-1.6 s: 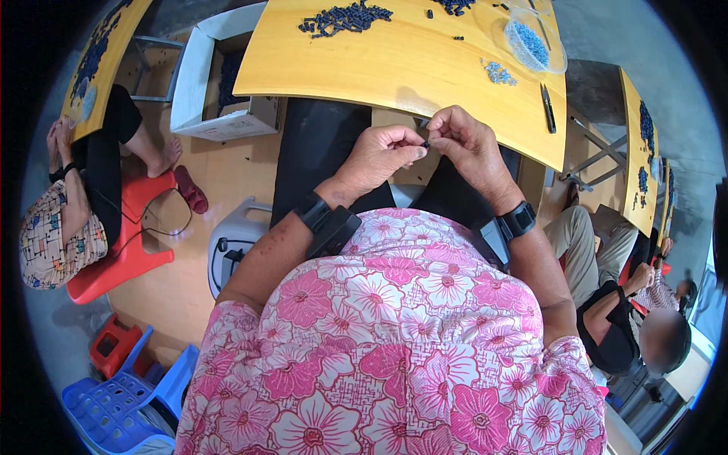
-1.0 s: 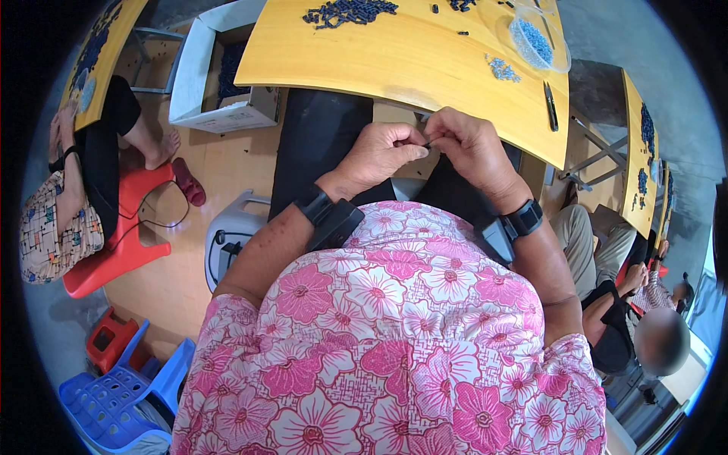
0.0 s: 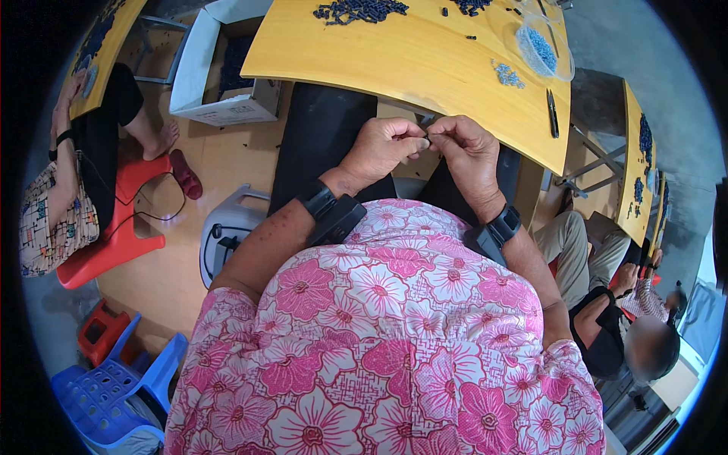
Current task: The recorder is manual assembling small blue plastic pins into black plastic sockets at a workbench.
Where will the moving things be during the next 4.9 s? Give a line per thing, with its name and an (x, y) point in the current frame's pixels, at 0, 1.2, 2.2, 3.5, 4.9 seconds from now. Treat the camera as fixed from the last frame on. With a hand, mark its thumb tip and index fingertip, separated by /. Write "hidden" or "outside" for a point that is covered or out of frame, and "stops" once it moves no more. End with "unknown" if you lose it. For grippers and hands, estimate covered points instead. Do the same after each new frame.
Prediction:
black plastic cap: hidden hidden hidden (415, 48) (432, 131)
right hand: (437, 141)/(432, 132) (434, 129)/(425, 121) (417, 23)/(416, 22) (424, 51)/(423, 48) (439, 134)/(430, 127)

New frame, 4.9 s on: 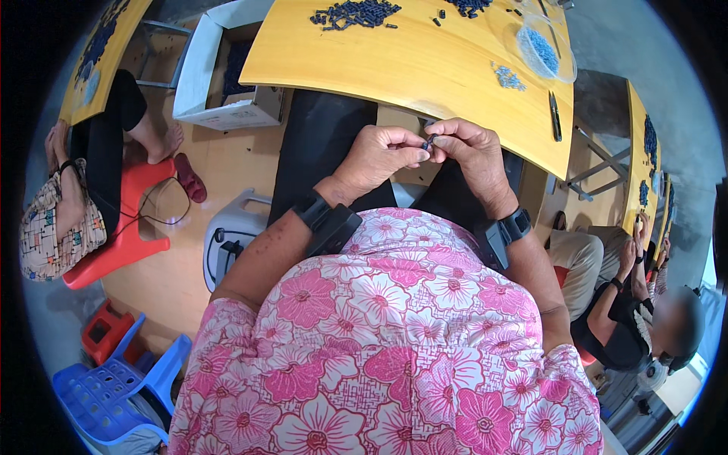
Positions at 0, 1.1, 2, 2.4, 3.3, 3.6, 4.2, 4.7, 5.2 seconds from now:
black plastic cap: (431, 138) (430, 149) (427, 152) (427, 153) (429, 150) (428, 153) (426, 148) stops
left hand: (424, 153)/(427, 149) (424, 159)/(426, 158) (421, 160)/(423, 163) (421, 161)/(423, 163) (423, 159)/(426, 160) (422, 162)/(425, 163) (419, 159)/(424, 161) stops
right hand: (439, 140)/(430, 133) (438, 153)/(429, 146) (436, 153)/(427, 146) (436, 154)/(426, 148) (439, 152)/(430, 145) (435, 156)/(427, 148) (432, 155)/(423, 146) (433, 147)/(423, 140) (433, 143)/(423, 143)

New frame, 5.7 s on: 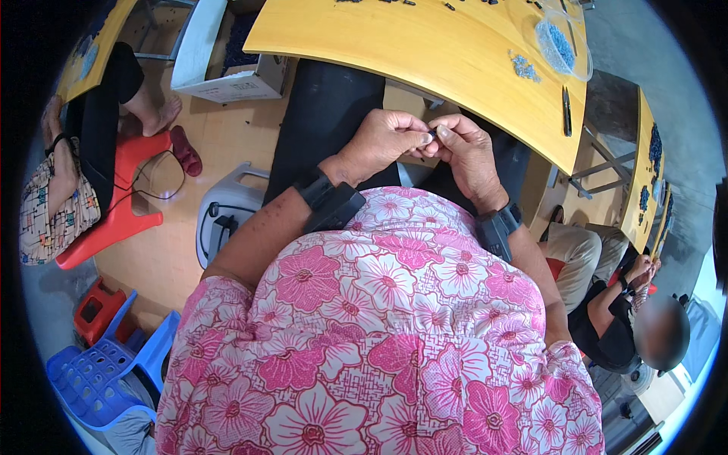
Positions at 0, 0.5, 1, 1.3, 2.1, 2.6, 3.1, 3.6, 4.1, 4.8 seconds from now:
left hand: (427, 136)/(431, 139) (429, 134)/(433, 134) (427, 134)/(432, 131) (428, 133)/(432, 130) (430, 133)/(437, 117) (438, 140)/(441, 125) (437, 137)/(440, 121) (439, 142)/(440, 125) (436, 134)/(440, 121) (421, 129)/(430, 120)
right hand: (440, 130)/(433, 128) (448, 124)/(435, 126) (444, 122)/(428, 138) (447, 125)/(428, 138) (439, 126)/(426, 129) (435, 139)/(423, 129) (434, 137)/(423, 128) (434, 140)/(424, 131) (435, 134)/(422, 126) (593, 179)/(598, 171)

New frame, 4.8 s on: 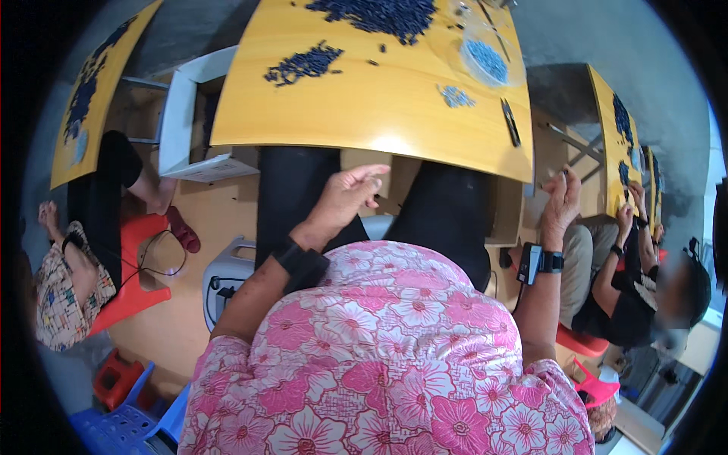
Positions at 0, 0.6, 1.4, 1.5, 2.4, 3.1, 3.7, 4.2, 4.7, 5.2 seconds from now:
black plastic socket: (372, 63) (372, 63) (372, 63) (372, 63) (387, 87) (381, 165) (377, 165) (380, 169) (381, 172) (374, 162)
right hand: (559, 177)/(562, 167) (526, 127)/(524, 118) (363, 72)/(355, 57) (377, 61)/(370, 44) (393, 100)/(384, 88) (392, 170)/(385, 160) (388, 172)/(386, 160) (386, 179)/(386, 167) (387, 181)/(378, 162) (392, 169)/(387, 155)

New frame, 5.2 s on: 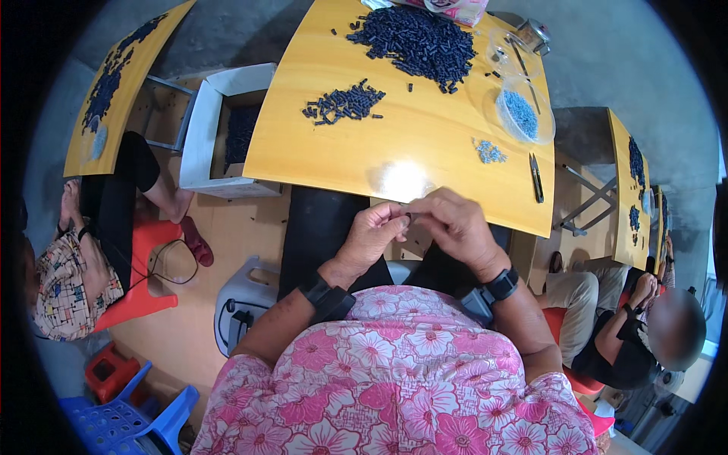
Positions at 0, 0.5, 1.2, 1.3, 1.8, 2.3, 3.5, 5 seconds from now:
right hand: (422, 221)/(420, 207) (460, 122)/(459, 117) (489, 146)/(490, 143) (483, 145)/(487, 142) (480, 145)/(480, 142) (477, 144)/(481, 148) (431, 220)/(428, 209) (426, 230)/(420, 221)

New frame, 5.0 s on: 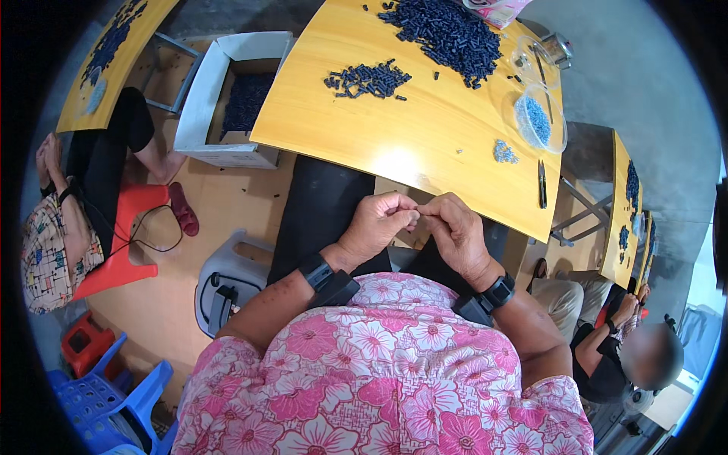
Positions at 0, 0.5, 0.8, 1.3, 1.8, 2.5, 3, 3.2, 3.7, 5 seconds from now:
black plastic cap: (436, 75) (436, 75) (431, 71) (429, 84) (447, 196) (430, 216) (430, 216) (429, 217) (424, 221) (428, 215)
right hand: (430, 221)/(427, 212) (448, 86)/(443, 76) (434, 72)/(434, 70) (432, 83)/(430, 79) (453, 192)/(450, 182) (436, 212)/(438, 207) (436, 211)/(439, 208) (437, 212)/(438, 209) (430, 218)/(430, 215) (433, 206)/(417, 224)

